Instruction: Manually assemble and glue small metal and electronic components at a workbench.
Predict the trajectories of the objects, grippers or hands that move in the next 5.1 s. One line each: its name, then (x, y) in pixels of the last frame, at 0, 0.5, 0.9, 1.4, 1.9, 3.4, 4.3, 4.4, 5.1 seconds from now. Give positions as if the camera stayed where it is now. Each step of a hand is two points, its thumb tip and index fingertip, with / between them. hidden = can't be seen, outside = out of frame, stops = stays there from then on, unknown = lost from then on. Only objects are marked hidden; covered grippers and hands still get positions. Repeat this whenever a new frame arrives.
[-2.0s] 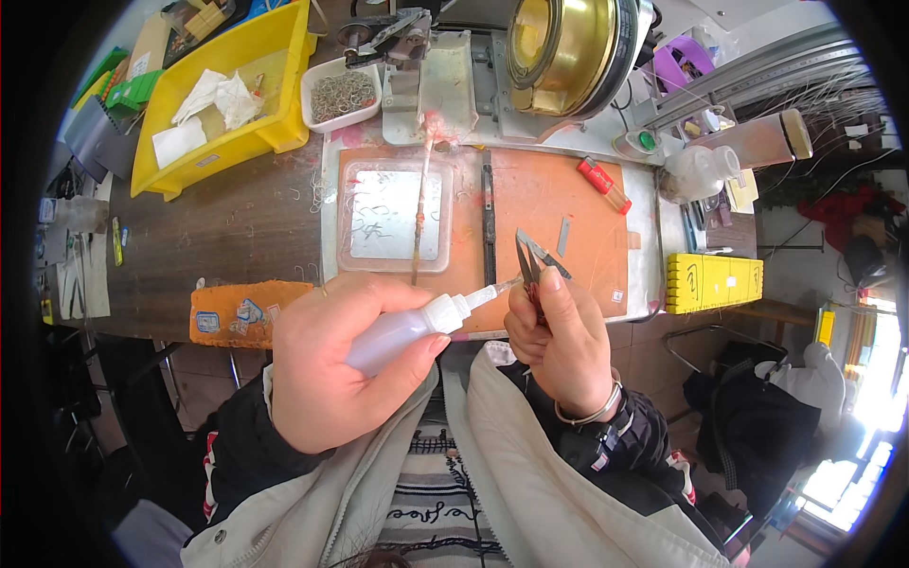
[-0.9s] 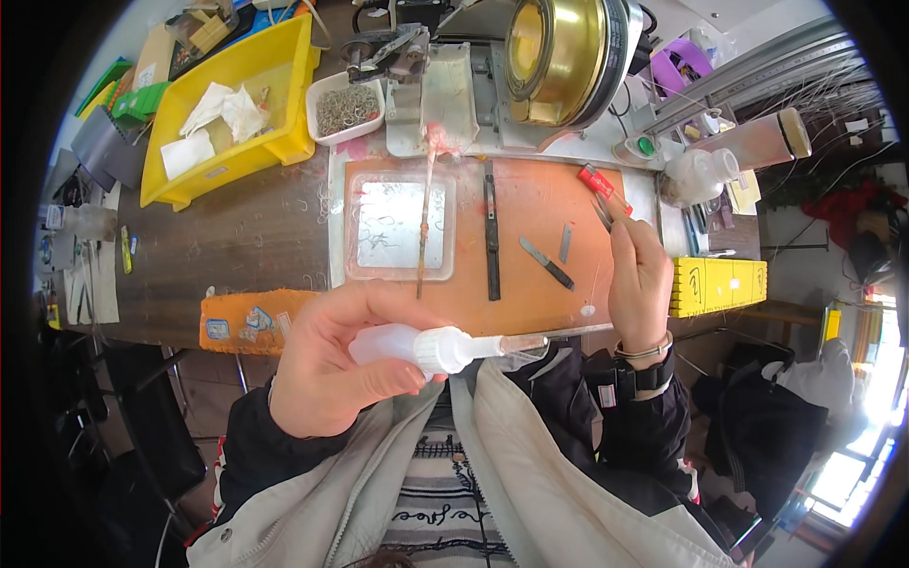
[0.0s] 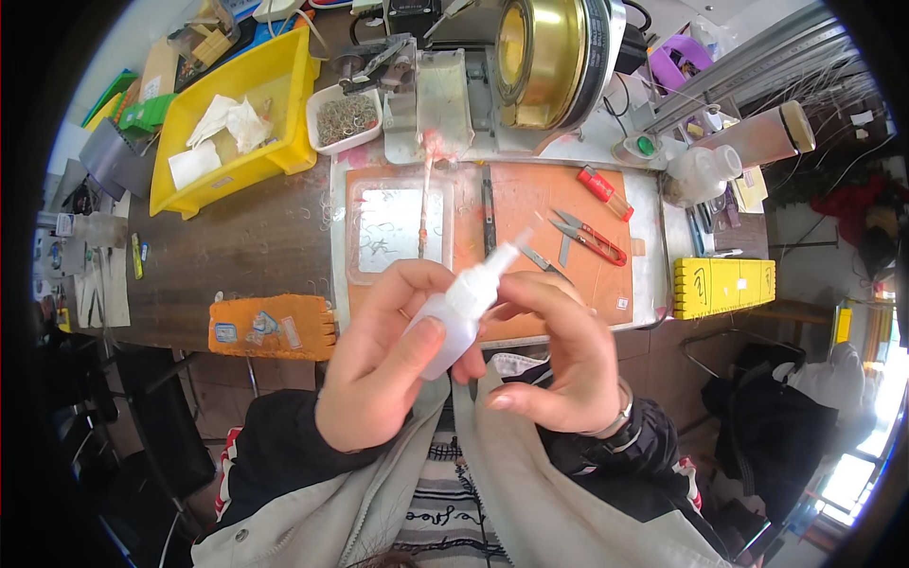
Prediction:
white plastic glue bottle: (457, 310) (552, 278) (595, 291) (673, 304) (694, 308) (648, 204) (616, 204) (615, 202) (617, 189)
tiny metal hook with red wrap: hidden hidden hidden hidden (424, 101) (445, 146) stops
left hand: (442, 334)/(457, 289) (474, 311)/(471, 283) (413, 151)/(399, 119) (439, 117)/(431, 106) (413, 110)/(409, 104) (412, 182)/(414, 150) (427, 181)/(410, 137) (424, 183)/(411, 139) (419, 179)/(414, 141)
right hand: (489, 383)/(503, 292) (551, 302)/(540, 262) (608, 315)/(613, 267) (716, 331)/(682, 281) (738, 306)/(683, 291) (710, 250)/(665, 167) (679, 221)/(632, 153) (679, 217)/(633, 151) (673, 205)/(634, 156)

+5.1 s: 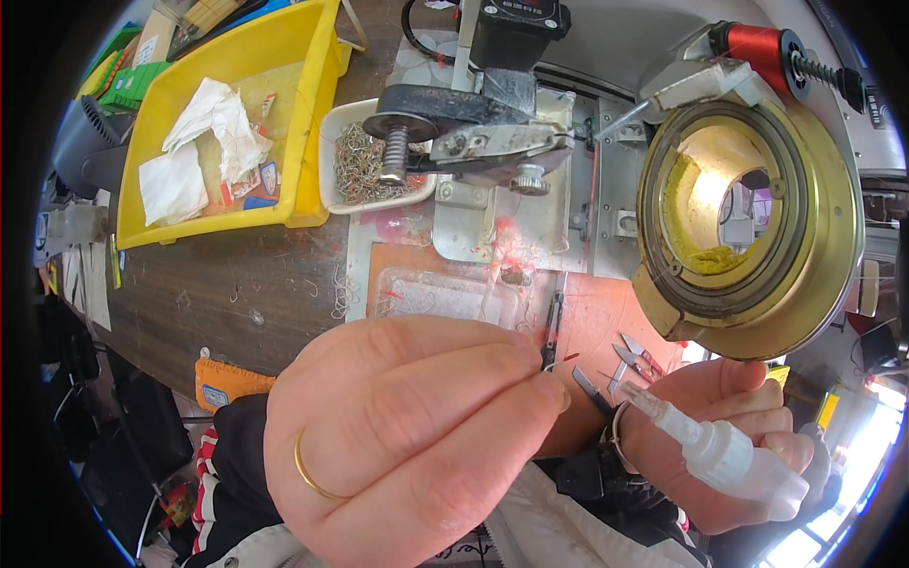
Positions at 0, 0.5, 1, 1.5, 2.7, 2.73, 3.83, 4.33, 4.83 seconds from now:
white plastic glue bottle: (730, 461) (816, 418) (798, 451) (791, 418) (803, 341) (804, 343) (807, 416) (739, 498) (782, 394)
tiny metal hook with red wrap: (564, 361) (556, 338) (547, 331) (547, 332) (534, 322) (539, 321) (542, 338) (536, 321) (561, 318)
left hand: (509, 369)/(539, 385) (496, 345)/(529, 366) (483, 342)/(524, 360) (483, 339)/(521, 358) (486, 335)/(513, 342) (489, 335)/(516, 342) (494, 332)/(522, 345) (483, 321)/(506, 328) (507, 325)/(515, 322)
right hand: (760, 513)/(765, 437) (809, 515)/(851, 412) (801, 516)/(858, 433) (813, 494)/(844, 413) (831, 348)/(830, 290) (830, 345)/(828, 289) (841, 455)/(866, 387) (735, 493)/(781, 471) (817, 412)/(817, 359)

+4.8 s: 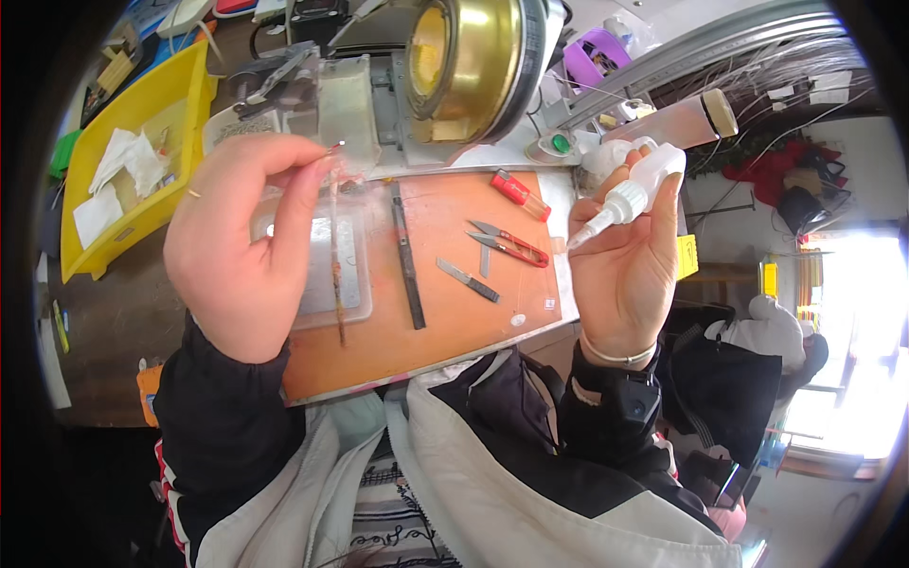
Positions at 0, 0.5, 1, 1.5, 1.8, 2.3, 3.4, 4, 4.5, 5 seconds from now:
white plastic glue bottle: (635, 192) (660, 204) (668, 200) (622, 249) (593, 240) (592, 249) (480, 294) (501, 295) (491, 312) (477, 312)
left hand: (307, 167)/(304, 152) (297, 173)/(294, 155) (295, 170)/(296, 151) (327, 178)/(326, 165) (331, 182)/(329, 172) (290, 188)/(300, 159) (168, 325)/(240, 310) unknown
right hand: (683, 186)/(653, 149) (697, 182)/(641, 141) (707, 182)/(663, 135) (660, 249)/(635, 211) (647, 249)/(619, 210) (600, 283)/(606, 229) (491, 321)/(465, 279) (499, 324)/(482, 275) (489, 344)/(475, 296) (484, 354)/(467, 297)

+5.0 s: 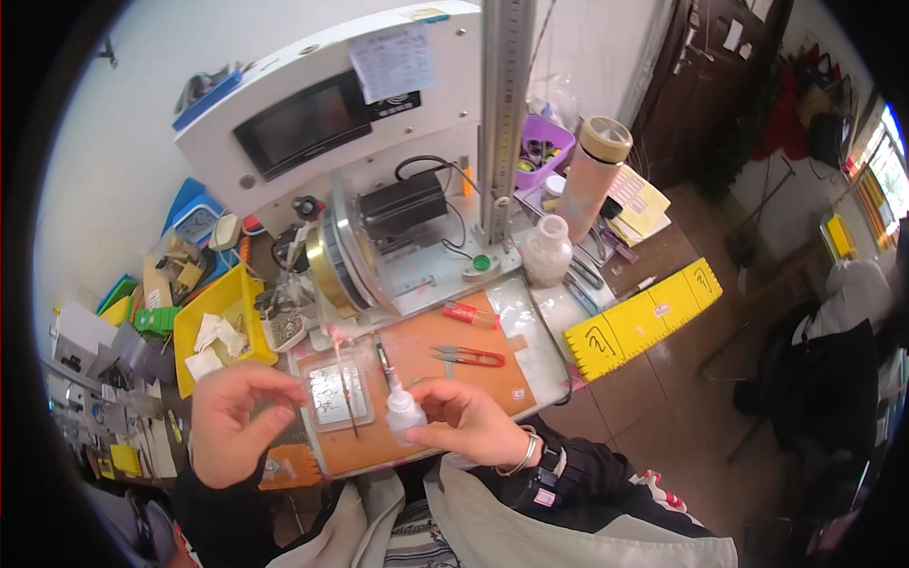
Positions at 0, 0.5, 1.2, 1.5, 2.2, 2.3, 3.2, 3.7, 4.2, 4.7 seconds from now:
white plastic glue bottle: (403, 410) (400, 435) (368, 413) (351, 420) (322, 425) (327, 424) (324, 430) (327, 431) (318, 434) (383, 446)
pink thermos with gold lid: (589, 177) (589, 177) (589, 177) (597, 181) (619, 177) (613, 176) (628, 163) stops
clear jar with purple label: (552, 197) (552, 197) (552, 197) (552, 197) (552, 197) (552, 197) hidden hidden (565, 200) (443, 425)
white jar lid: (555, 183) (555, 183) (555, 183) (555, 183) (555, 183) (555, 183) hidden hidden (578, 182) (498, 414)
left hand: (286, 414)/(291, 381) (400, 458)/(399, 406) (380, 434)/(387, 397) (354, 438)/(366, 402) (323, 436)/(329, 409) (327, 435)/(333, 408) (324, 441)/(332, 412) (328, 444)/(336, 413) (319, 438)/(332, 413) (424, 482)/(406, 429)
right hand: (409, 436)/(398, 402) (413, 459)/(393, 422) (531, 328)/(527, 293) (615, 177)/(641, 152) (603, 184)/(635, 173) (596, 185)/(629, 171) (557, 207)/(545, 184) (558, 213)/(548, 190) (580, 198)/(568, 180) (499, 433)/(478, 375)

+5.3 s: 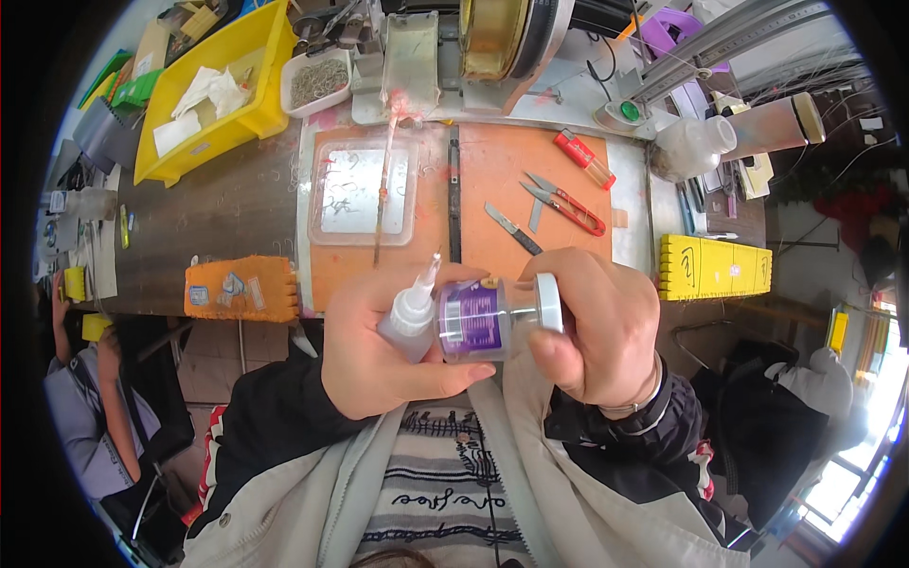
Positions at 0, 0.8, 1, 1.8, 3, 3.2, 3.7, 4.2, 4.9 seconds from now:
white plastic glue bottle: (412, 312) (407, 296) (394, 283) (377, 291) (398, 297) (399, 302) (392, 302) (382, 297) (377, 289)
clear jar with purple label: (483, 318) (467, 319) (447, 310) (429, 345) (448, 315) (448, 316) (442, 318) (420, 309) (416, 329)
white jar lid: (548, 305) (530, 316) (509, 307) (633, 369) hidden hidden hidden (544, 374) (540, 209)
small dispensing needle tip: hidden hidden hidden hidden hidden hidden hidden (464, 322) (478, 237)
left hand: (479, 374)/(475, 283) (472, 367)/(471, 302) (440, 328)/(455, 285) (361, 366)/(453, 305) (418, 324)/(453, 295) (407, 320)/(459, 298) (408, 318)/(448, 298) (370, 293)/(447, 285) (360, 308)/(450, 307)
right hand: (506, 337)/(537, 274) (495, 335)/(554, 301) (484, 338)/(516, 279) (548, 364)/(589, 290) (526, 371)/(500, 345) (513, 370)/(477, 333) (513, 364)/(482, 340) (500, 366)/(481, 339) (509, 199)/(513, 183)

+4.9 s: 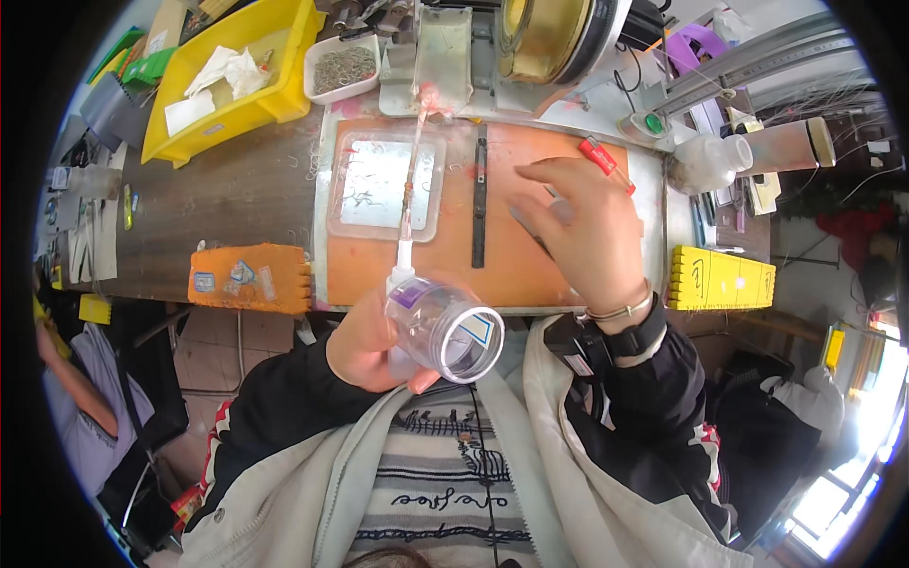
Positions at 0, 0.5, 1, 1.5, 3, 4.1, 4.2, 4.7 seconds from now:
white plastic glue bottle: (401, 284) (421, 292) (406, 296) (407, 294) (390, 298) (458, 275) (466, 291) (496, 386)
clear jar with purple label: (440, 327) (471, 293) (445, 299) (441, 288) hidden hidden hidden hidden
white jar lid: (562, 212) (528, 298) (507, 303) (485, 307) hidden hidden hidden hidden
small dispensing needle tip: (505, 237) (510, 192) stops
left hand: (388, 304)/(471, 305) (462, 320)/(473, 266) (451, 317)/(468, 262) (429, 303)/(464, 265) (361, 249)/(441, 218) (422, 284)/(466, 213) (421, 288)/(471, 215) (445, 354)/(517, 317)
right hand: (534, 200)/(537, 184) (521, 340)/(503, 219) (467, 339)/(485, 231) (491, 322)/(473, 204) unknown

